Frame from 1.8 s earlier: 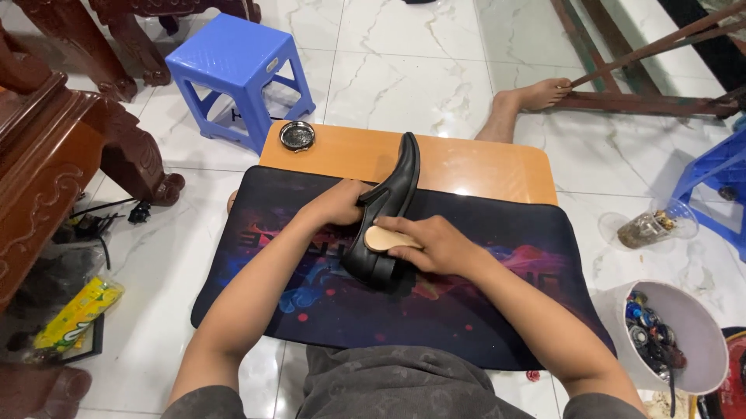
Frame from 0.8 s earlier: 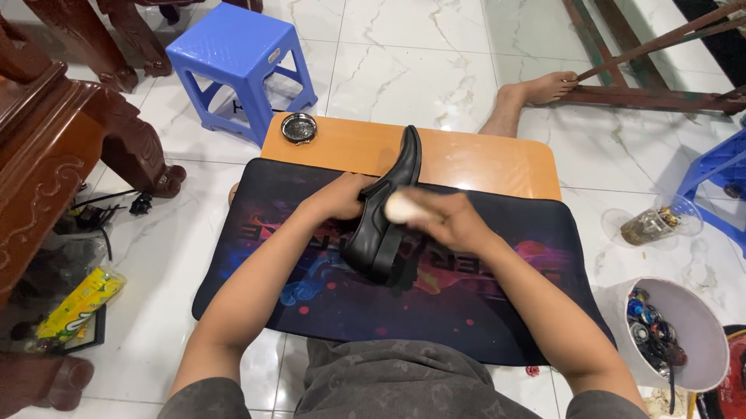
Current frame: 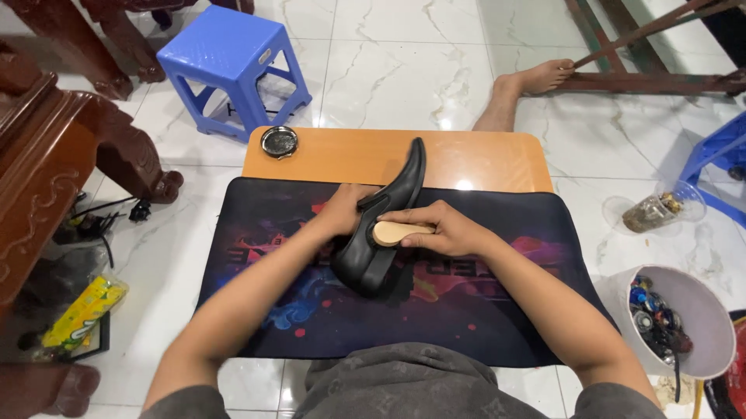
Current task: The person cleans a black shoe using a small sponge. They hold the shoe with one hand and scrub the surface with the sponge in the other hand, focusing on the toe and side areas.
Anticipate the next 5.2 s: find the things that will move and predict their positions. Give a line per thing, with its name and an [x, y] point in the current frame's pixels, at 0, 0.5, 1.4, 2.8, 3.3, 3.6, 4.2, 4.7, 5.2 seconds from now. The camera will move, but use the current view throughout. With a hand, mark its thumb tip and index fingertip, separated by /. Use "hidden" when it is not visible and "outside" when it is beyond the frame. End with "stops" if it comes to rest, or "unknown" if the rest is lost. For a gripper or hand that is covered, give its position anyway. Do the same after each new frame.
small wooden-handled shoe brush: [400, 233] [402, 205] [395, 247] [418, 201] [415, 212] [417, 205] [414, 211] [411, 212] [409, 218]
right hand: [405, 244]/[384, 218] [407, 228]/[408, 193] [405, 258]/[376, 231] [425, 215]/[409, 181] [424, 228]/[406, 193] [423, 222]/[410, 189] [419, 222]/[397, 193] [421, 227]/[401, 194] [418, 232]/[396, 201]

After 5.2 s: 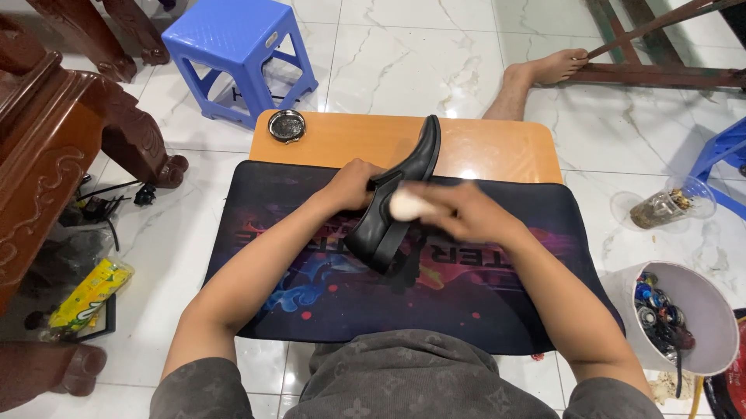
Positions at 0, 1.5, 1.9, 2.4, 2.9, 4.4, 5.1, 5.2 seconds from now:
small wooden-handled shoe brush: [415, 206] [432, 172] [434, 173] [421, 206] [436, 208] [456, 168] [436, 185] [440, 178]
left hand: [383, 191]/[384, 190] [382, 193]/[386, 188] [382, 194]/[395, 184] [389, 206]/[393, 196] [386, 201]/[380, 200] stops
right hand: [424, 220]/[402, 188] [432, 189]/[423, 149] [434, 190]/[423, 151] [428, 218]/[409, 189] [439, 182]/[429, 169] [472, 150]/[479, 167] [451, 163]/[463, 185] [455, 159]/[468, 179]

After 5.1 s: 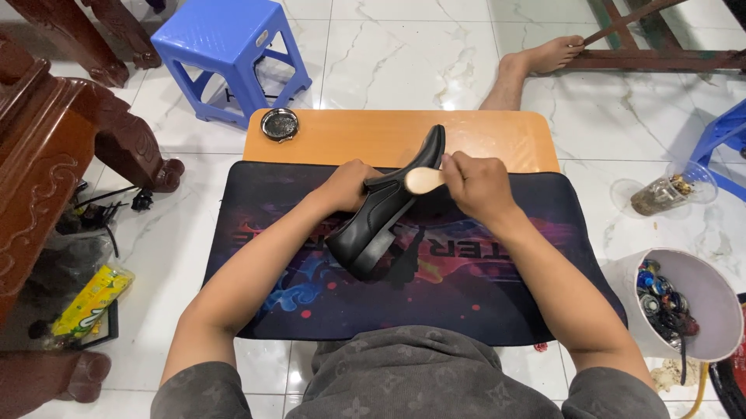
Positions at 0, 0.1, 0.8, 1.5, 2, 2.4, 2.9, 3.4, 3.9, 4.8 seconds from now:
small wooden-handled shoe brush: [429, 179] [433, 172] [442, 158] [440, 160] [433, 182] [425, 201] [435, 167] [436, 170] [424, 198] [434, 185]
right hand: [444, 157]/[457, 178] [448, 152]/[461, 172] [453, 152]/[461, 167] [442, 170]/[459, 180] [435, 188]/[454, 202] [428, 206]/[453, 216] [442, 173]/[460, 184] [440, 178]/[456, 197] [426, 205]/[453, 216] [430, 202]/[460, 213]

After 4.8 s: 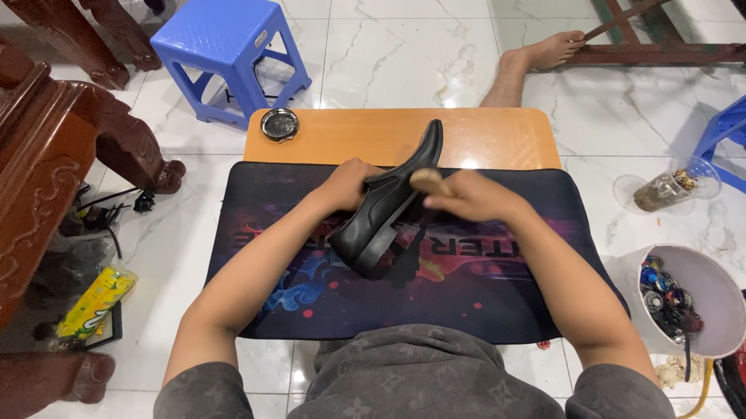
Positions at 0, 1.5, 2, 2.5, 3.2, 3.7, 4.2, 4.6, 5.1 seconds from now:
black leather shoe: [388, 200] [395, 186] stops
small wooden-handled shoe brush: [432, 184] [419, 206] [416, 205] [419, 185] [419, 188] [415, 226] [415, 193] [418, 182] [425, 177]
right hand: [429, 201]/[459, 211] [420, 206]/[457, 230] [419, 204]/[446, 227] [423, 184]/[446, 212] [420, 193]/[443, 214] [418, 228]/[451, 239] [422, 193]/[437, 213] [424, 187]/[438, 203] [426, 181]/[445, 202]

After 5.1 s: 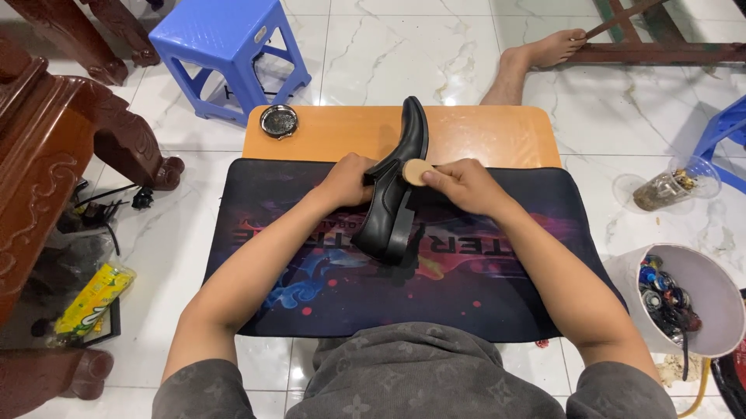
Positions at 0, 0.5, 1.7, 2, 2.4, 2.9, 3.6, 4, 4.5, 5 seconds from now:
small wooden-handled shoe brush: [424, 173] [413, 200] [414, 194] [416, 194] [416, 191] [421, 171] [423, 164] [429, 159] [421, 175] [428, 159]
left hand: [381, 186]/[374, 185] [378, 185]/[372, 184] [378, 185]/[371, 185] [379, 185]/[371, 184] [379, 185]/[373, 184] [378, 184]/[379, 179] [375, 185]/[379, 181] [375, 187]/[380, 186] [385, 196]/[396, 165] [387, 191]/[400, 158]
right hand: [426, 177]/[444, 199] [412, 204]/[437, 220] [414, 198]/[439, 215] [418, 199]/[446, 216] [416, 198]/[444, 217] [423, 175]/[448, 202] [429, 168]/[452, 194] [432, 162]/[455, 194] [421, 176]/[456, 204] [431, 159]/[461, 195]

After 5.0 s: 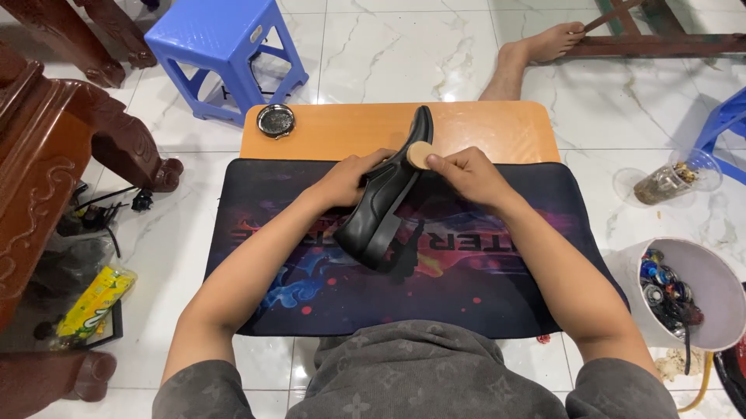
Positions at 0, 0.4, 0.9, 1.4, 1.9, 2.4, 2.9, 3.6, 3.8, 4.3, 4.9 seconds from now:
black leather shoe: [387, 191] [392, 186] [391, 185] [398, 204] [389, 212] [395, 216] stops
small wooden-handled shoe brush: [427, 157] [428, 166] [430, 161] [422, 167] [420, 179] [441, 141] [425, 158] [427, 160] [433, 149] stops
left hand: [386, 190]/[399, 156] [372, 182]/[397, 153] [369, 150]/[355, 127] [382, 156]/[391, 138] [376, 148]/[400, 161] [388, 145]/[411, 162] [392, 158]/[414, 161] [395, 160]/[405, 143] [396, 162]/[404, 141] [396, 173]/[402, 147] [395, 172]/[400, 149]
right hand: [429, 157]/[460, 193] [424, 168]/[447, 203] [436, 156]/[456, 185] [421, 170]/[452, 191] [420, 184]/[447, 196] [443, 142]/[460, 180] [428, 161]/[451, 194] [429, 162]/[459, 189] [434, 146]/[458, 181] stops

